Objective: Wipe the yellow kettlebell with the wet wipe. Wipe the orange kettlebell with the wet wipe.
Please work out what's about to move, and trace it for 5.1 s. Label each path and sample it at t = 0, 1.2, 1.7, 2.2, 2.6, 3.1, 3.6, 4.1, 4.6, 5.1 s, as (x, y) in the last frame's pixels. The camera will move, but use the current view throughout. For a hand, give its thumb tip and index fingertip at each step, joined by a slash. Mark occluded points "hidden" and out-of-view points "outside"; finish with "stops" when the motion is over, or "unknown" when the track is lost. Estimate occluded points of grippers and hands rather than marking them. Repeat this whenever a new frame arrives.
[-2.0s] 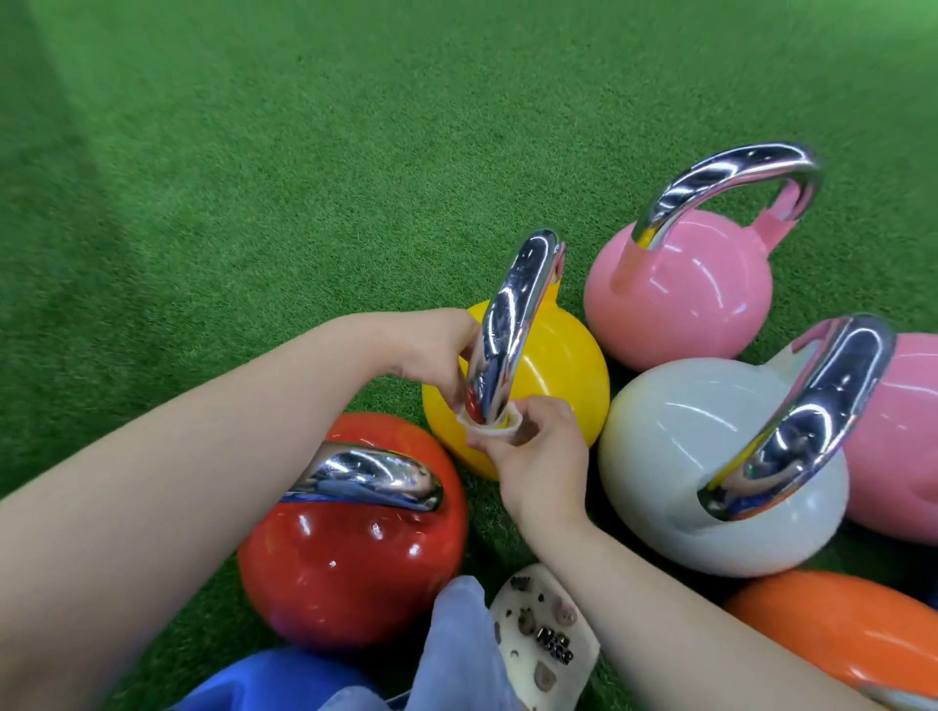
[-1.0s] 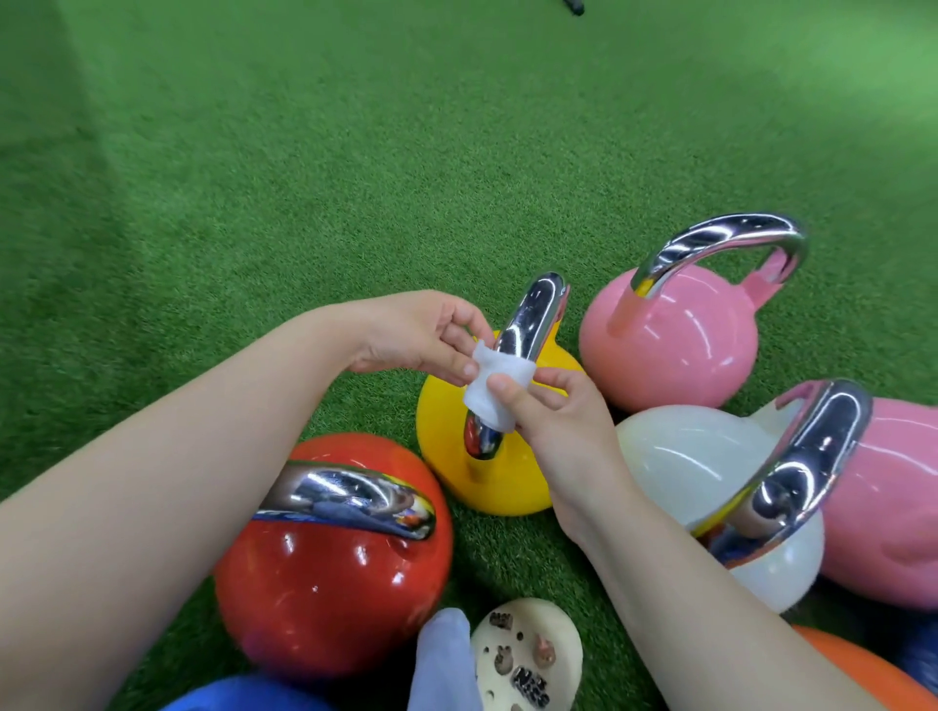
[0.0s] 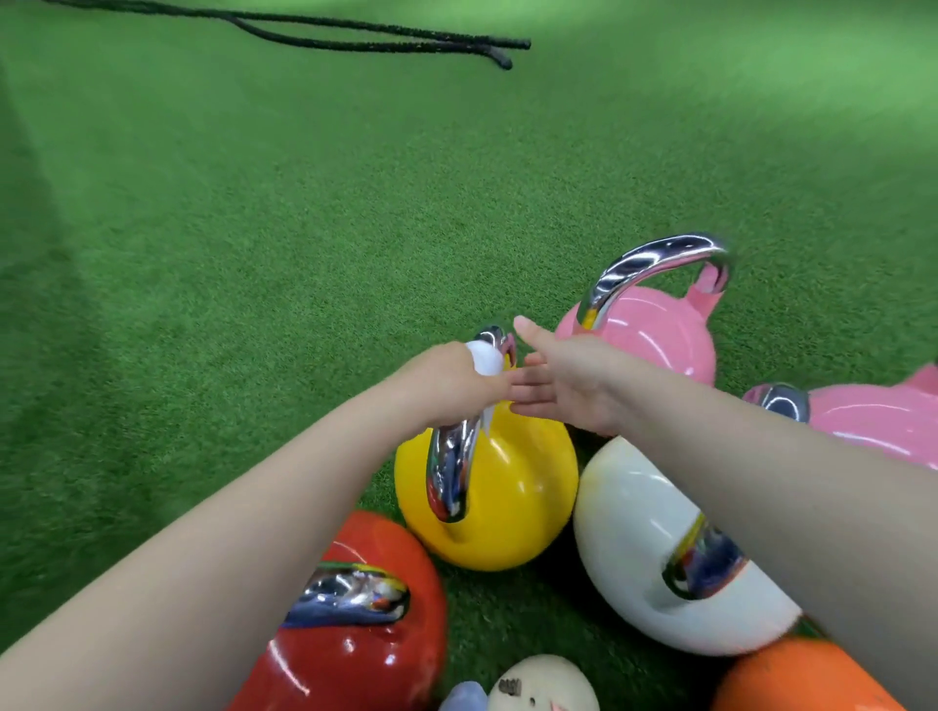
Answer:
white wet wipe: (485, 361) (513, 364) (519, 367) (511, 385) (499, 370) (509, 350) (467, 380) (457, 487) outside outside
left hand: (497, 385)/(472, 396) (517, 379)/(469, 366) (511, 388)/(524, 350) (530, 378)/(504, 368) (507, 375)/(491, 375) (515, 348)/(506, 351) (493, 384)/(485, 384) (475, 499)/(484, 502) outside outside
right hand: (508, 320)/(505, 360) (583, 396)/(577, 393) (584, 388)/(574, 382) (582, 400)/(586, 401) (578, 395)/(569, 392) (570, 389)/(561, 385) (537, 420)/(530, 401) (803, 532)/(783, 520) outside outside

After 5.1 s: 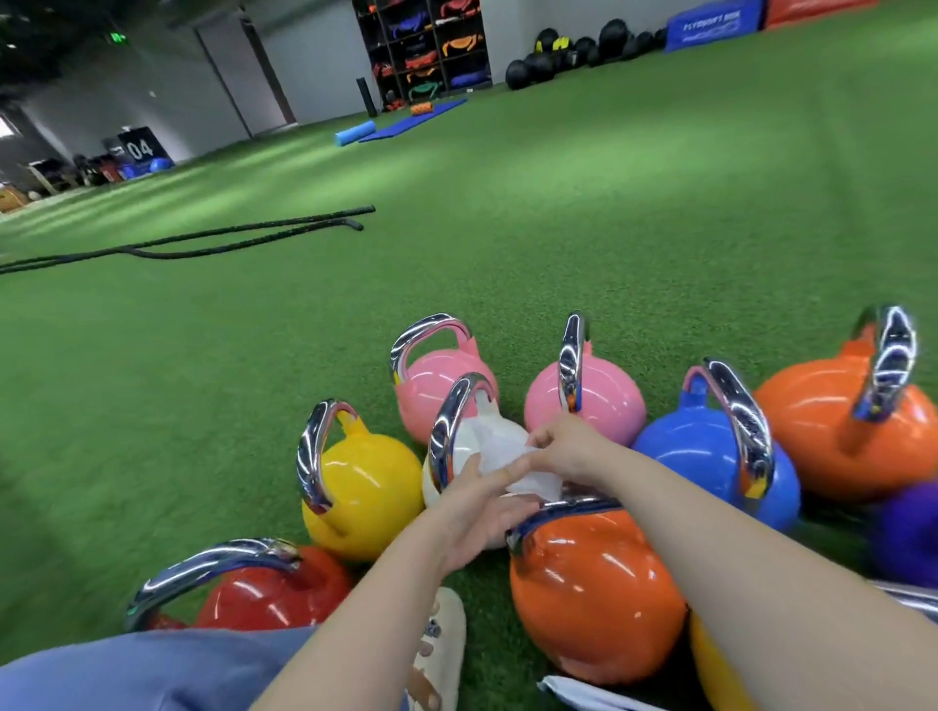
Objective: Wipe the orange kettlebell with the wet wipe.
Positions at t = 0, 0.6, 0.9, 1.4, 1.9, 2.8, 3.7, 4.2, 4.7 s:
white wet wipe: (507, 452) (536, 477) (524, 509) (520, 527) (523, 550) (523, 553) (522, 554) (520, 550) (536, 513)
left hand: (537, 455)/(512, 452) (522, 467)/(499, 442) (495, 492)/(485, 453) (527, 536)/(512, 513) (535, 557)/(529, 536) (536, 559)/(535, 565) (534, 564)/(539, 547) (543, 560)/(539, 543) (549, 517)/(545, 490)
right hand: (513, 462)/(534, 463) (563, 490)/(583, 496) (547, 532)/(567, 533) (541, 541)/(550, 535) (545, 580)/(539, 541) (535, 581)/(514, 547) (536, 595)/(530, 523) (537, 552)/(511, 522) (544, 561)/(539, 502)

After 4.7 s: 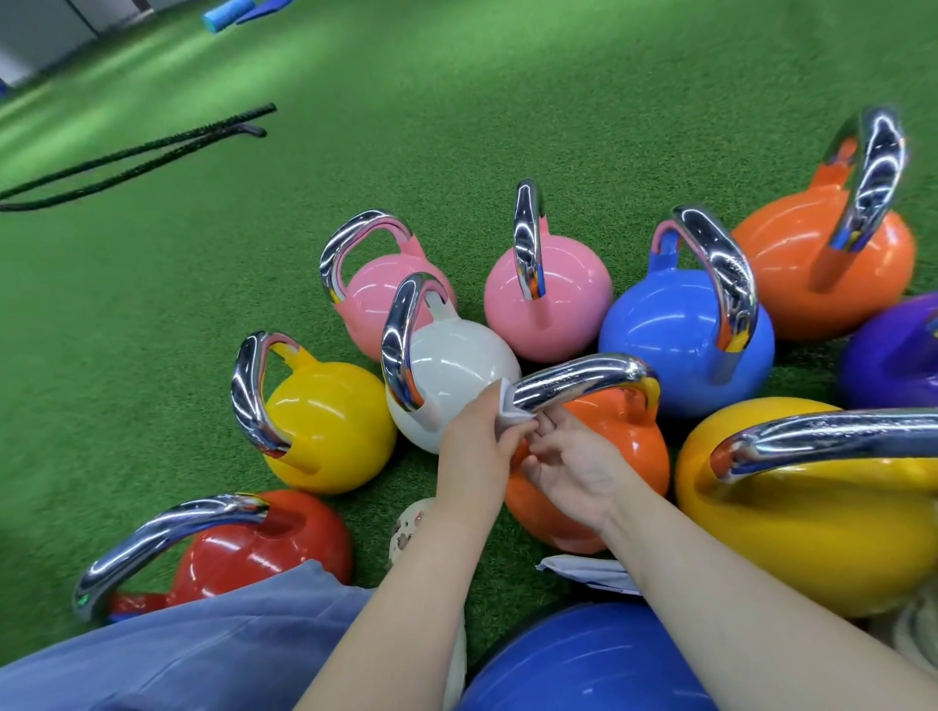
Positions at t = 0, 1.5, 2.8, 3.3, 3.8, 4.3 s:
white wet wipe: (510, 410) (595, 383) (548, 378) (630, 363) (606, 372) hidden
left hand: (524, 412)/(516, 384) (590, 392)/(577, 345) (524, 380)/(537, 363) (628, 354)/(624, 338) (596, 338)/(619, 347) (503, 342)/(522, 332)
right hand: (525, 457)/(511, 398) (613, 419)/(597, 408) (528, 369)/(496, 395) (634, 343)/(583, 364) (622, 388)/(609, 333) (549, 382)/(533, 364)

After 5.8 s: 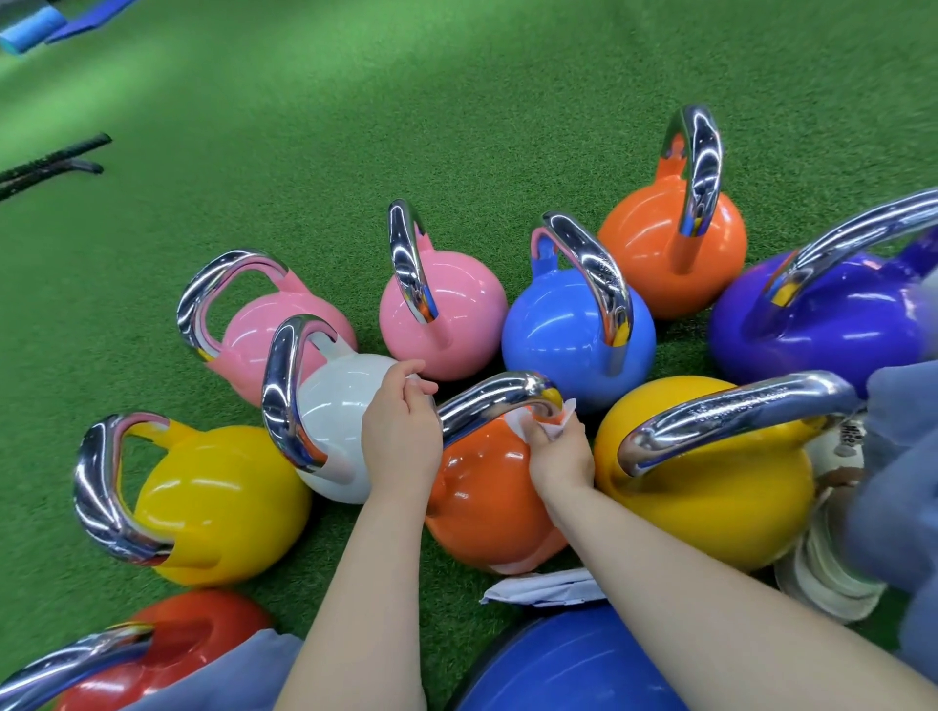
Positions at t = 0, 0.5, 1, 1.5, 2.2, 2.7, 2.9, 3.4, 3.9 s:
white wet wipe: (542, 424) (547, 432) (538, 389) (535, 419) (515, 383) (535, 406) (528, 406) (489, 407) (519, 381)
right hand: (517, 406)/(555, 400) (547, 427)/(569, 406) (523, 401)/(545, 354) (507, 406)/(530, 405) (500, 397)/(501, 324) (466, 365)/(489, 382) (488, 372)/(484, 380) (434, 408)/(477, 423) (505, 401)/(514, 420)

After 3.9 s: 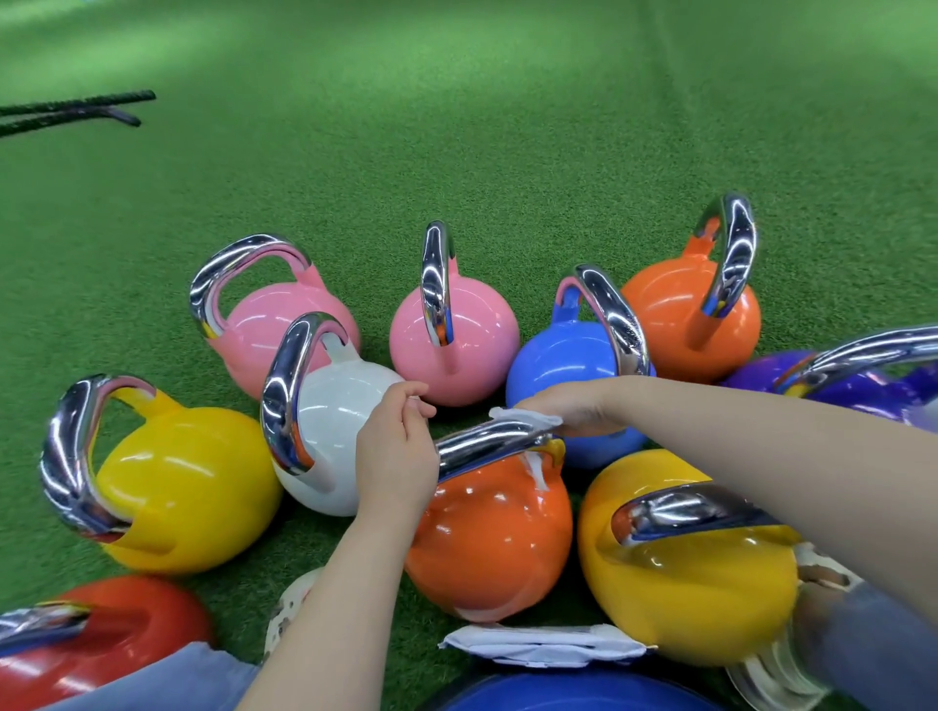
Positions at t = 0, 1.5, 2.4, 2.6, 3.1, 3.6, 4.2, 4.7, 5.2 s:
white wet wipe: (528, 427) (569, 467) (533, 425) (509, 442) (475, 464) (456, 468) (494, 454) (461, 469) (428, 483)
left hand: (403, 402)/(430, 391) (400, 411)/(427, 397) (409, 392)/(429, 386) (392, 383)/(409, 367) (347, 380)/(368, 374) (312, 385)/(334, 379) (459, 413)/(468, 402) (543, 420)/(531, 406) (415, 419)/(420, 439)
right hand: (511, 444)/(513, 464) (583, 452)/(540, 467) (490, 422)/(515, 450) (465, 426)/(489, 445) (418, 437)/(457, 462) (424, 451)/(470, 445) (498, 437)/(493, 414) (563, 419)/(543, 394) (478, 422)/(468, 434)

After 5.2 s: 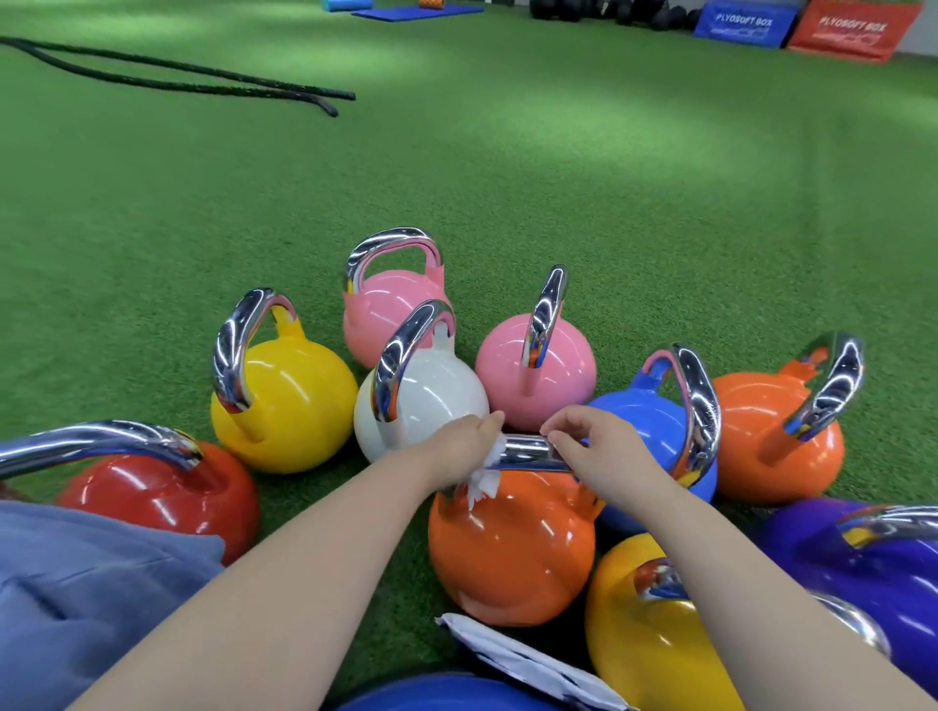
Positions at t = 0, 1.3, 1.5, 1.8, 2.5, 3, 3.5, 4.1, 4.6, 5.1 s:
white wet wipe: (485, 469) (465, 480) (458, 474) (454, 491) (466, 523) (471, 506) (475, 490) (460, 457) (484, 457) (509, 457)
left hand: (497, 411)/(490, 432) (468, 441)/(471, 450) (455, 456)/(475, 465) (433, 457)/(465, 463) (462, 533)/(434, 489) (470, 503)/(448, 479) (478, 488)/(456, 467) (484, 474)/(467, 419) (510, 441)/(543, 380) (605, 486)/(632, 399)
right hand: (549, 432)/(540, 437) (558, 452)/(564, 441) (559, 452)/(565, 441) (562, 450)/(565, 439) (529, 542)/(514, 508) (532, 567)/(516, 519) (530, 570)/(514, 511) (535, 530)/(524, 496) (569, 521)/(557, 500) (615, 494)/(613, 466)

